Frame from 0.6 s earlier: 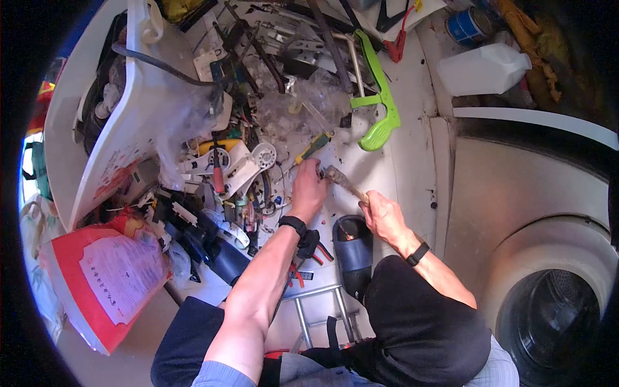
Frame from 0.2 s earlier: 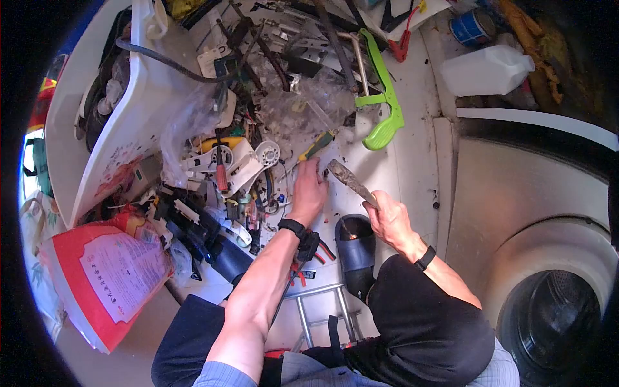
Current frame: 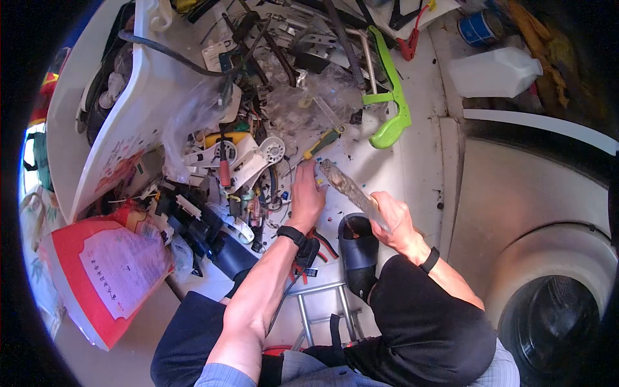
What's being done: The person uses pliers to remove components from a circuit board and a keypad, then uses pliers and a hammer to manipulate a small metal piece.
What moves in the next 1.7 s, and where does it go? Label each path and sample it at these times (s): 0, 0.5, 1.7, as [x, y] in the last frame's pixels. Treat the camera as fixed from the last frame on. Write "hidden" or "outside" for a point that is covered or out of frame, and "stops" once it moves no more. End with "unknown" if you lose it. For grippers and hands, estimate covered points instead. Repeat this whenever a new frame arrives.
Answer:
hammer with wooden handle: [355, 193] [370, 185] [360, 197]

